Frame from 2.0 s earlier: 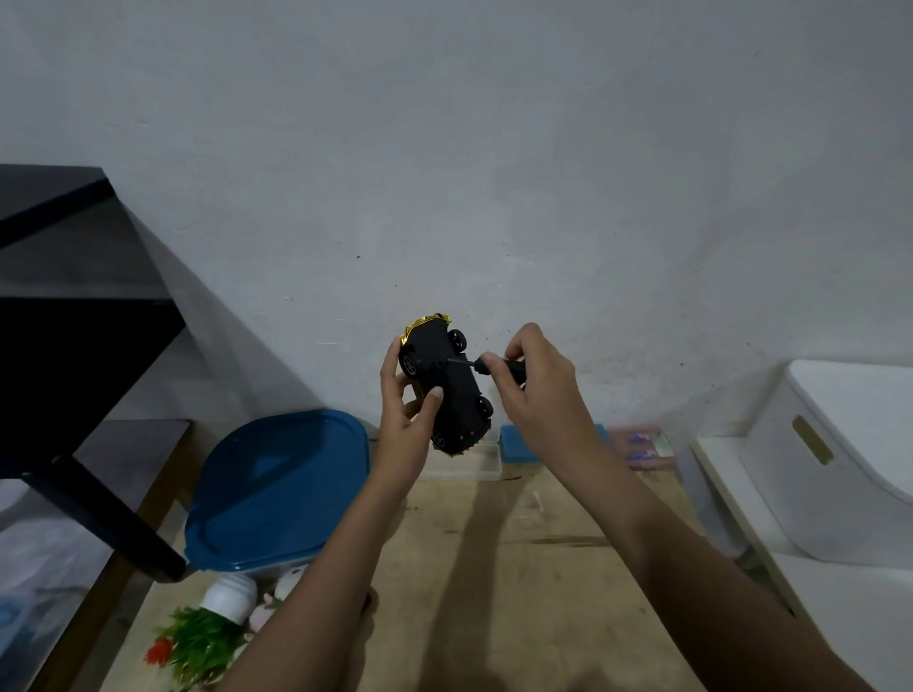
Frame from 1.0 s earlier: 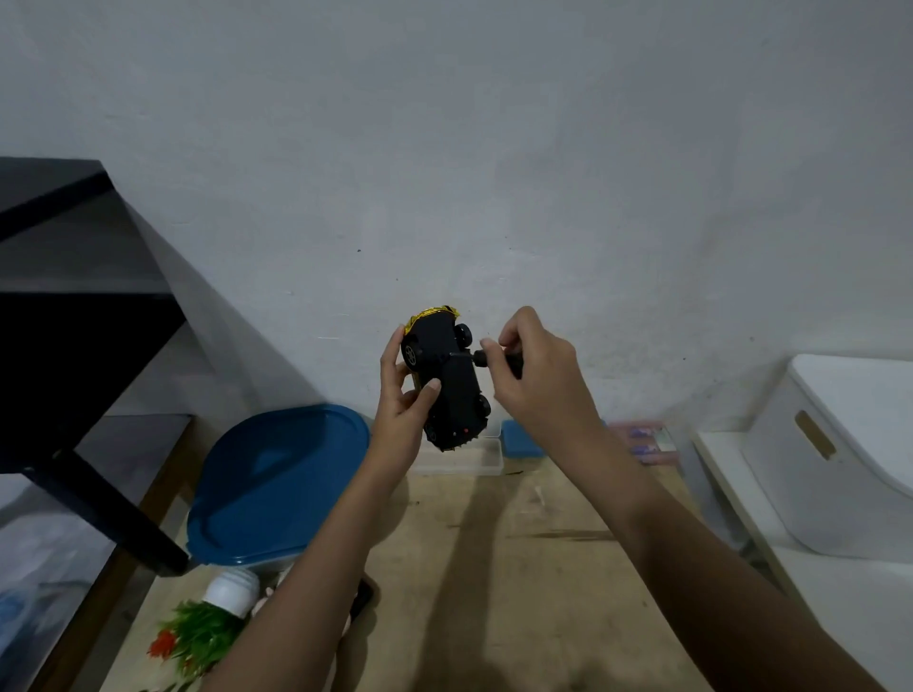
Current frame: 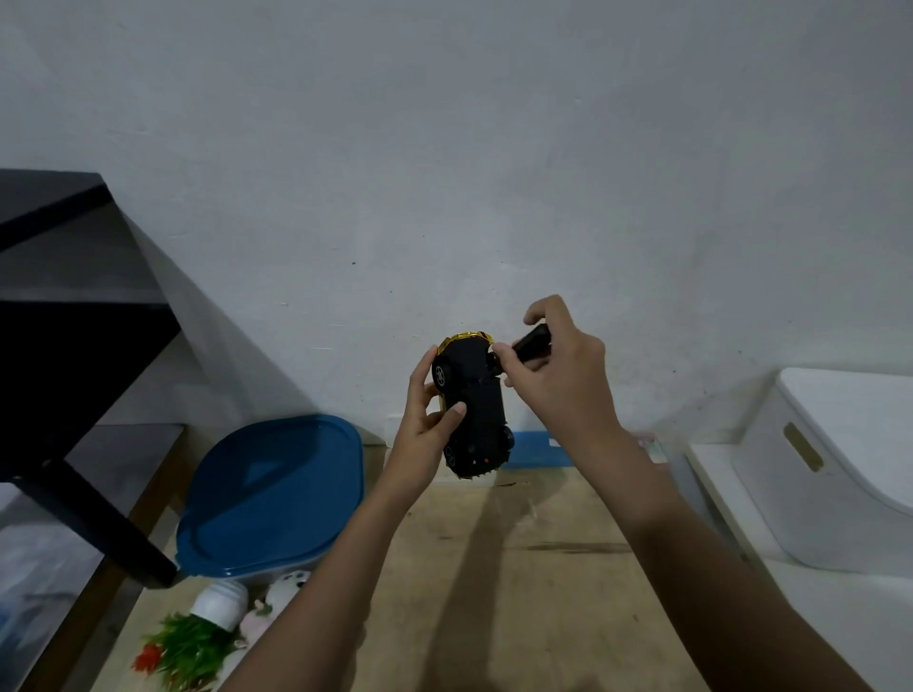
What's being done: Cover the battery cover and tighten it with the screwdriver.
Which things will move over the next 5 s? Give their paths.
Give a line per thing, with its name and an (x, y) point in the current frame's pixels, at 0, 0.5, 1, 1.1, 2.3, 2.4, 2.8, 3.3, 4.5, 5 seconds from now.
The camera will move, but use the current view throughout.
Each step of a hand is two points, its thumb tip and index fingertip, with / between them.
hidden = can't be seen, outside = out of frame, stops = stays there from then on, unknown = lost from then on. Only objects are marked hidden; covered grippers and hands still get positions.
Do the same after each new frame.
gold toy car: (472, 405) (454, 395) (452, 390) (450, 391) (451, 395) (451, 394) (446, 388) (441, 384) (416, 435) (494, 507)
black-handled screwdriver: (519, 351) (495, 358) (495, 353) (493, 354) (492, 351) (488, 348) (487, 352) (483, 349) (479, 430) (603, 474)
left hand: (466, 399)/(439, 344) (446, 388)/(416, 338) (441, 384)/(413, 332) (441, 383)/(412, 332) (441, 387)/(413, 337) (441, 387)/(411, 337) (434, 378)/(404, 332) (432, 374)/(400, 326) (411, 427)/(384, 373) (498, 489)/(470, 440)
right hand: (495, 340)/(523, 330) (492, 340)/(504, 345) (486, 334)/(498, 333) (483, 344)/(498, 338) (478, 334)/(501, 331) (479, 334)/(495, 325) (483, 322)/(502, 325) (475, 337)/(493, 335) (498, 422)/(491, 437) (615, 471)/(615, 477)

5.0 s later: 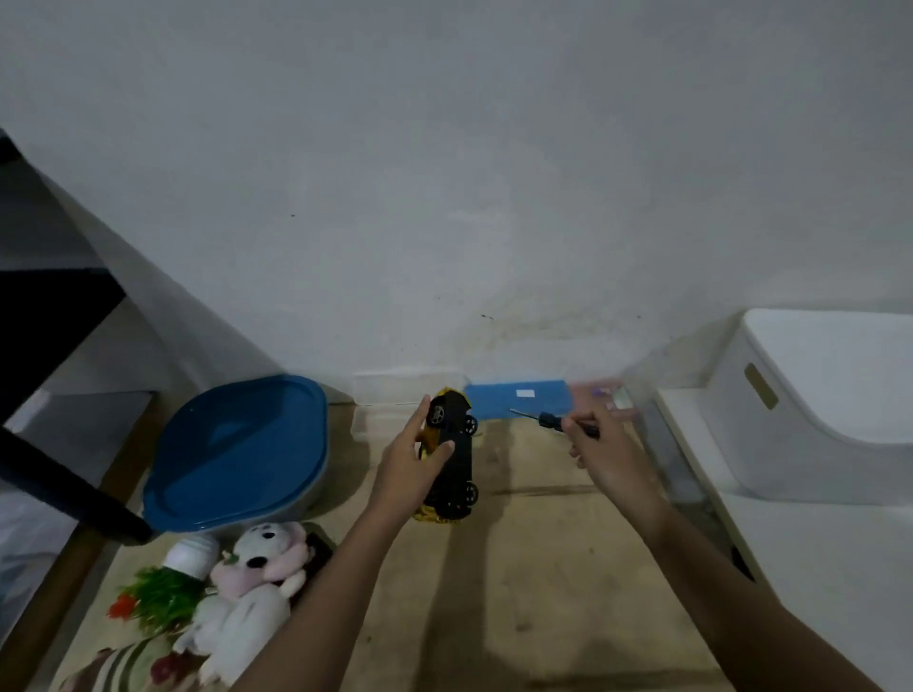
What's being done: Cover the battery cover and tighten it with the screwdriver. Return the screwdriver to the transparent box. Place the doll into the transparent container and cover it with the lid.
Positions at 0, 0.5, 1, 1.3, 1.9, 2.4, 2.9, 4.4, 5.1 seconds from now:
gold toy car: (449, 457) (521, 471) (542, 474) (546, 476) (540, 504) stops
black-handled screwdriver: (553, 421) (644, 464) (647, 469) (648, 472) (573, 438) (435, 399) (400, 421) (406, 415) (406, 415)
left hand: (451, 439)/(424, 393) (533, 467)/(512, 430) (564, 478)/(545, 439) (567, 480)/(546, 448) (533, 478)/(503, 449) (384, 446)/(350, 426) (383, 418)/(354, 401) (388, 423)/(361, 412) (190, 529)/(144, 487)
right hand: (565, 417)/(564, 423) (660, 463)/(657, 465) (659, 465)/(657, 467) (661, 469)/(658, 472) (588, 438)/(584, 439) (446, 398)/(444, 395) (414, 414)/(410, 406) (420, 415)/(410, 405) (185, 495)/(183, 487)

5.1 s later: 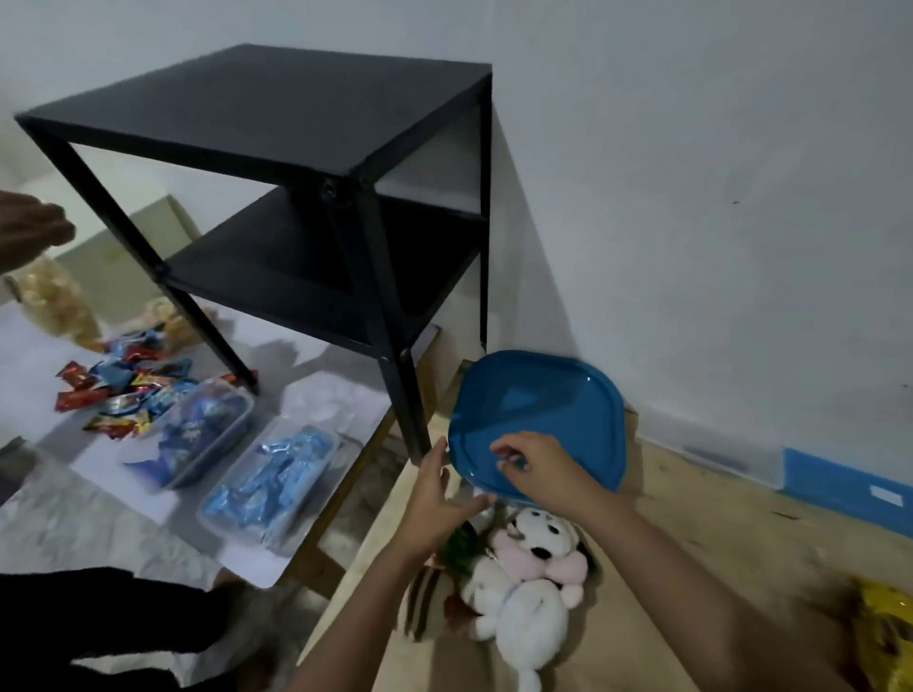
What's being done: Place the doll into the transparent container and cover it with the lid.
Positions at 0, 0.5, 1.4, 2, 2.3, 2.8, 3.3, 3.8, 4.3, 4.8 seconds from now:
blue container lid: (538, 424) (537, 425) (624, 420) (727, 617) stops
white and pink plush dolls: (529, 588) (529, 588) (529, 588) (529, 588) (529, 588) (518, 592) (521, 597) (559, 554) (567, 450) (556, 447)
brown striped cake plush: (434, 602) (434, 602) (434, 602) (434, 602) (434, 602) (432, 608) (428, 601) (425, 530) (509, 391) (510, 435)
left hand: (495, 493)/(463, 433) (480, 498)/(458, 429) (491, 478)/(475, 426) (486, 471)/(461, 429) (467, 480)/(450, 447) (448, 571)/(433, 525) (440, 633)/(424, 560) (462, 565)/(423, 497) (536, 410)/(504, 359) (514, 441)/(513, 402)
right hand: (496, 457)/(488, 445) (447, 463)/(463, 452) (537, 451)/(558, 455) (624, 631)/(639, 630) (523, 631)/(548, 544) (487, 619)/(497, 523) (493, 614)/(502, 533) (524, 571)/(545, 477) (538, 442)/(576, 395) (537, 470)/(549, 416)

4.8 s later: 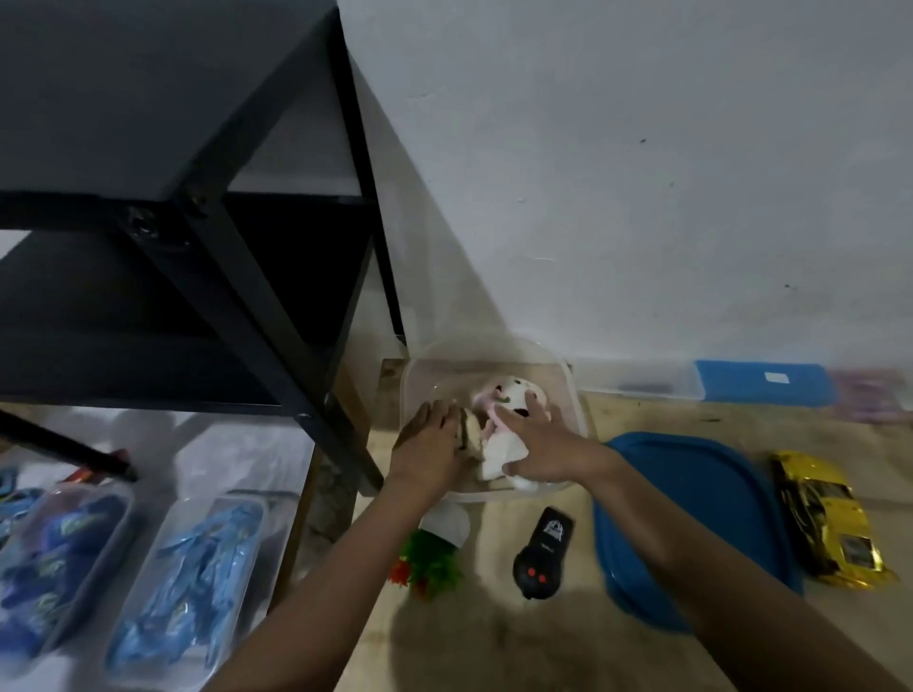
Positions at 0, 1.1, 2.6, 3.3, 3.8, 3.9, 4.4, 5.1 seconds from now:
small artificial plant in white pot: (431, 549) (445, 535) (431, 417) (452, 371) (463, 376) (463, 381) stops
black remote control: (542, 554) (543, 565) (570, 461) (542, 397) (537, 379) (536, 378) (533, 381) (539, 388)
left hand: (469, 438)/(455, 396) (448, 530)/(418, 484) (461, 414)/(426, 385) (472, 369)/(432, 342) (478, 381)/(450, 351) (471, 381)/(454, 353) (472, 384)/(461, 357) (472, 391)/(466, 359)
right hand: (501, 461)/(496, 399) (557, 548)/(528, 537) (553, 442)/(545, 440) (527, 390)/(536, 396) (546, 399)/(541, 372) (552, 402)/(543, 372) (534, 407)/(541, 363) (503, 439)/(540, 383)

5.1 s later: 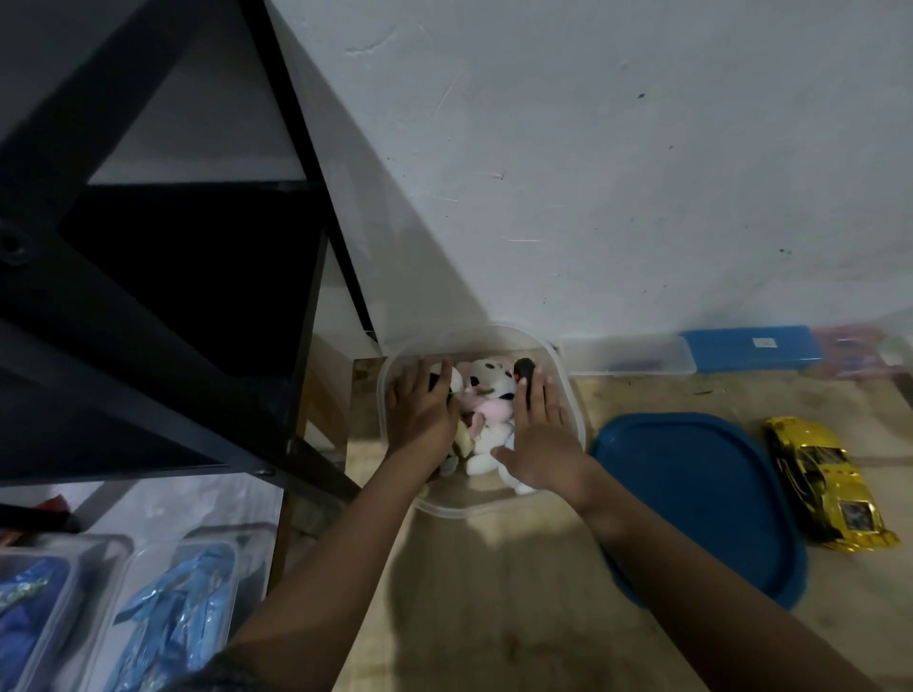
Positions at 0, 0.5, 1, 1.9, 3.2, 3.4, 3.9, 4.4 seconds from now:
blue container lid: (698, 512) (698, 512) (693, 514) (690, 484) (479, 413) (476, 412) (487, 413) (490, 412)
small artificial plant in white pot: (442, 385) (425, 393) (425, 393) (425, 393) hidden hidden hidden hidden
left hand: (453, 389)/(442, 354) (477, 388)/(462, 353) (657, 559)/(634, 519) (633, 551)/(596, 506) (419, 478)/(386, 437) (409, 444)/(380, 415) (399, 428)/(377, 398) (450, 376)/(423, 335)
right hand: (491, 440)/(526, 374) (525, 422)/(546, 367) (775, 568)/(793, 526) (798, 571)/(836, 527) (573, 442)/(578, 424) (566, 418)/(559, 389) (570, 418)/(577, 403) (506, 394)/(541, 334)

